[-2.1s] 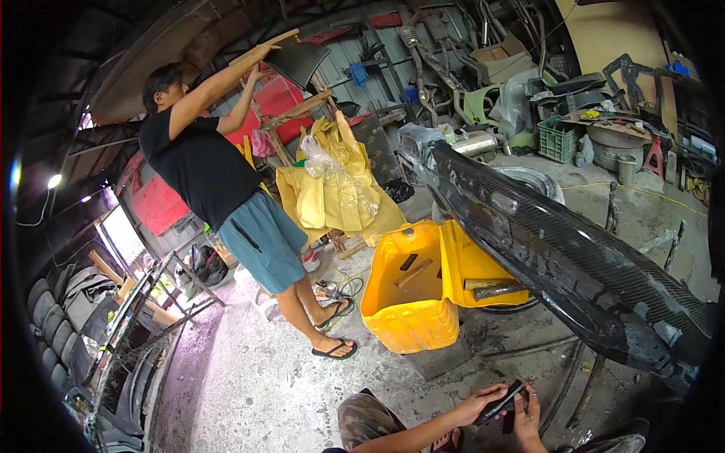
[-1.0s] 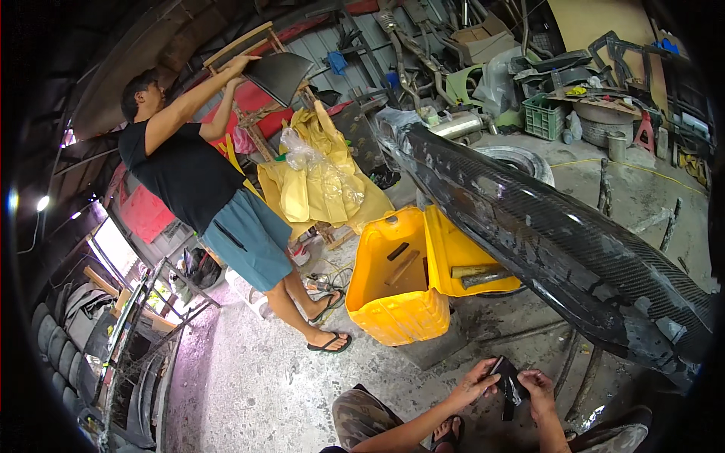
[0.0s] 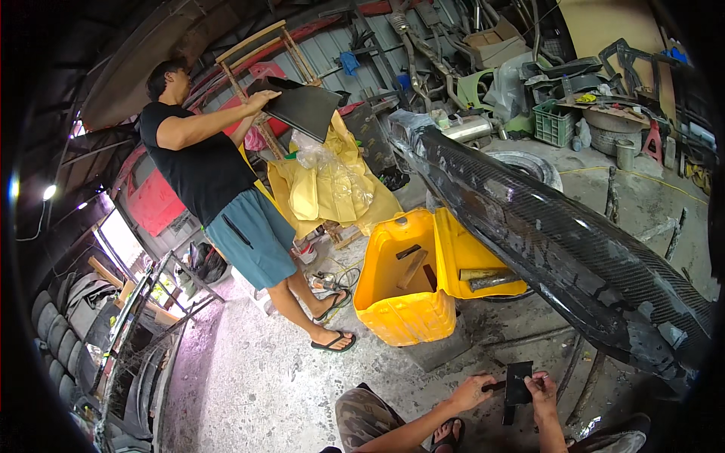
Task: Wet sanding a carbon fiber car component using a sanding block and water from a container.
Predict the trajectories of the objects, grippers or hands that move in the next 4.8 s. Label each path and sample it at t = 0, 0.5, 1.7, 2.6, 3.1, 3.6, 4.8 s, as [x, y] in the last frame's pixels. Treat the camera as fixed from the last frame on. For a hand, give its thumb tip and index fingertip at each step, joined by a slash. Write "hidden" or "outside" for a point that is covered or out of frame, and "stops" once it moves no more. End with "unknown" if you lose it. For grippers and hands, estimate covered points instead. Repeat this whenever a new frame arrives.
black sandpaper sheet: [519, 383] [519, 382] [507, 400] [502, 399] [500, 397] [500, 397] [494, 398]
small dark sanding block: [494, 386] [493, 393] [494, 402] [492, 399] [489, 397] [489, 398] hidden
left hand: [493, 389]/[495, 376] [496, 369]/[488, 375] [509, 386]/[514, 381] [504, 375]/[510, 387] [501, 375]/[508, 382] [501, 376]/[512, 379] [501, 378]/[510, 377]
right hand: [527, 378]/[533, 377] [528, 377]/[535, 376] [523, 380]/[526, 377] [517, 381]/[518, 373] [518, 380]/[517, 373] [517, 381]/[516, 373] [519, 382]/[523, 385]

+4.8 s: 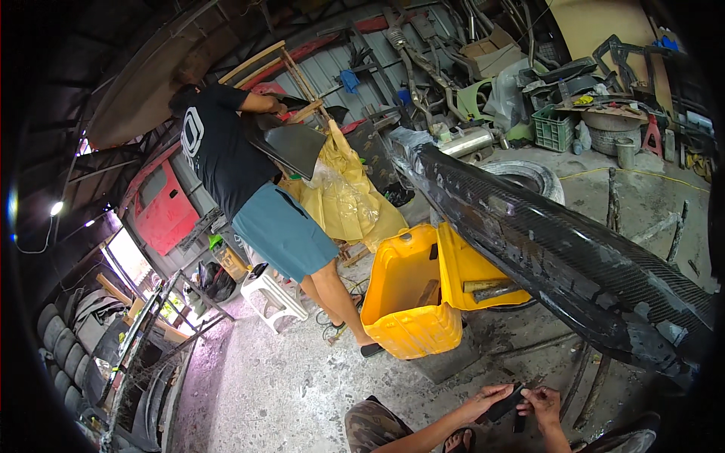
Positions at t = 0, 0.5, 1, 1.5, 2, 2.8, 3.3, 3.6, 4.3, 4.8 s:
black sandpaper sheet: [502, 407] [518, 394] [517, 389] [523, 386] stops
left hand: [508, 386]/[517, 384] [515, 391]/[523, 380] [519, 391]/[518, 371] stops
right hand: [526, 389]/[531, 392] [528, 388]/[525, 386] [529, 385]/[530, 385] [535, 381]/[538, 379] stops

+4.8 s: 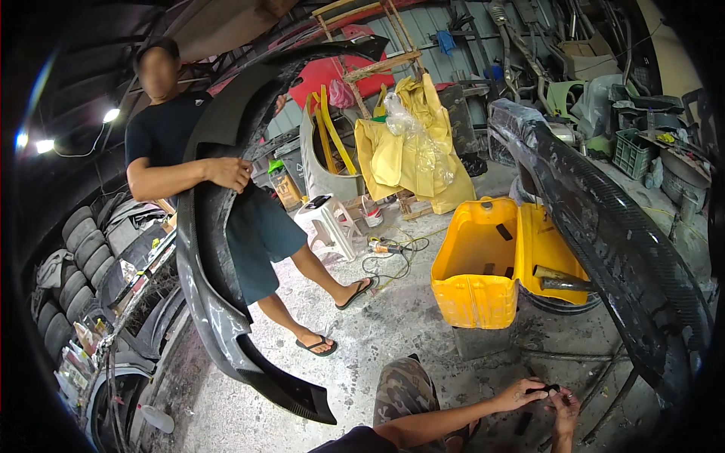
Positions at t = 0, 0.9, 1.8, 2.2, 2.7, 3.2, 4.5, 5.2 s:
black sandpaper sheet: [545, 390] [545, 389] [541, 389] [519, 391] [525, 401] [531, 399] stops
left hand: [543, 392]/[544, 387] [541, 392]/[542, 386] [539, 389]/[536, 386] [516, 395]/[513, 390] [519, 405]/[519, 396] [521, 404]/[520, 395] [525, 405]/[519, 403] [523, 407]/[519, 403]
right hand: [554, 390]/[558, 386] [553, 389]/[556, 387] [550, 390]/[552, 390] [527, 393]/[527, 390] [530, 404]/[533, 399] [533, 398]/[538, 394] [538, 405]/[542, 399] [538, 403]/[540, 398]

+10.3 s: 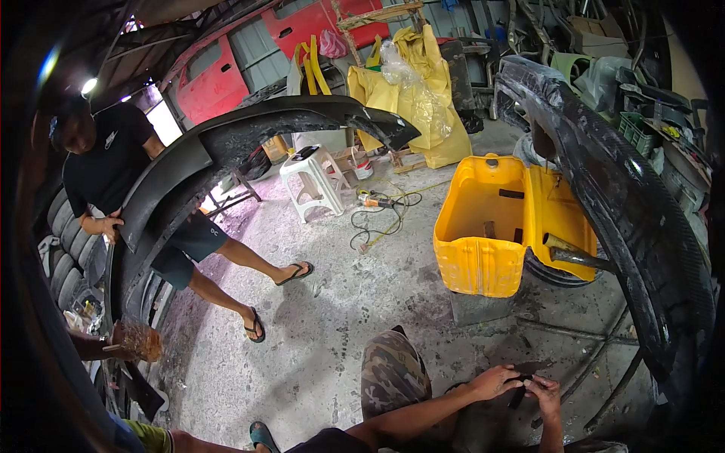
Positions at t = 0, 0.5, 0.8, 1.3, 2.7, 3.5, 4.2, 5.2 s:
black sandpaper sheet: [523, 378] [493, 226] [500, 223] hidden [527, 381] [519, 379] [511, 376] [485, 223]
left hand: [518, 382]/[516, 373] [495, 233]/[488, 230] [495, 228]/[491, 221] [475, 241]/[473, 237] [528, 379]/[525, 383] [517, 374]/[523, 364] [512, 364]/[517, 366] [490, 234]/[478, 238]
right hand: [528, 380]/[531, 375] [526, 381]/[526, 369] [525, 382]/[527, 371] [515, 395]/[517, 385] [544, 372]/[540, 365] [532, 371]/[536, 362] [530, 371]/[531, 369] [544, 398]/[547, 384]

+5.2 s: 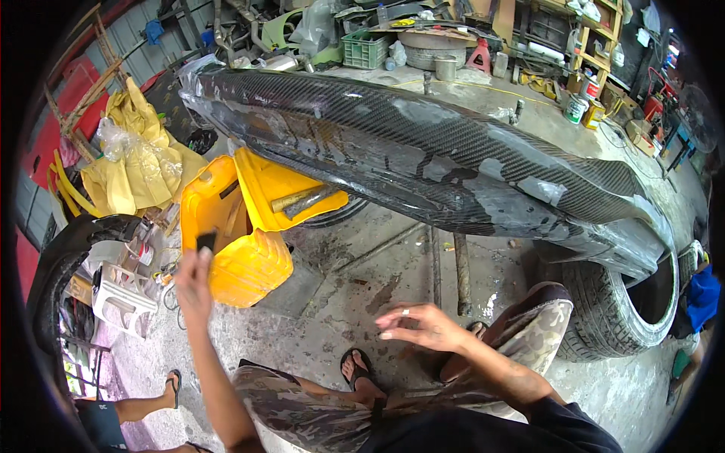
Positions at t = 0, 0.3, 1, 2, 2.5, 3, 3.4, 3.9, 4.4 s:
black sandpaper sheet: [206, 243] [243, 254] [336, 274] [365, 308] [427, 340] [421, 330] [417, 337] [376, 300] [437, 215]
left hand: [214, 250]/[213, 259] [223, 249]/[221, 249] [328, 273]/[330, 264] [360, 315]/[359, 308] [416, 329]/[430, 323] [405, 326]/[420, 316] [406, 326]/[423, 318] [385, 300]/[375, 291] [446, 233]/[443, 204]
right hand: [390, 330]/[382, 316] [495, 296]/[494, 282] [509, 389]/[508, 386] [562, 322]/[558, 320] [449, 325]/[445, 307] [438, 309]/[433, 290] [433, 317]/[424, 295] [514, 249]/[496, 207] [506, 223]/[489, 192]

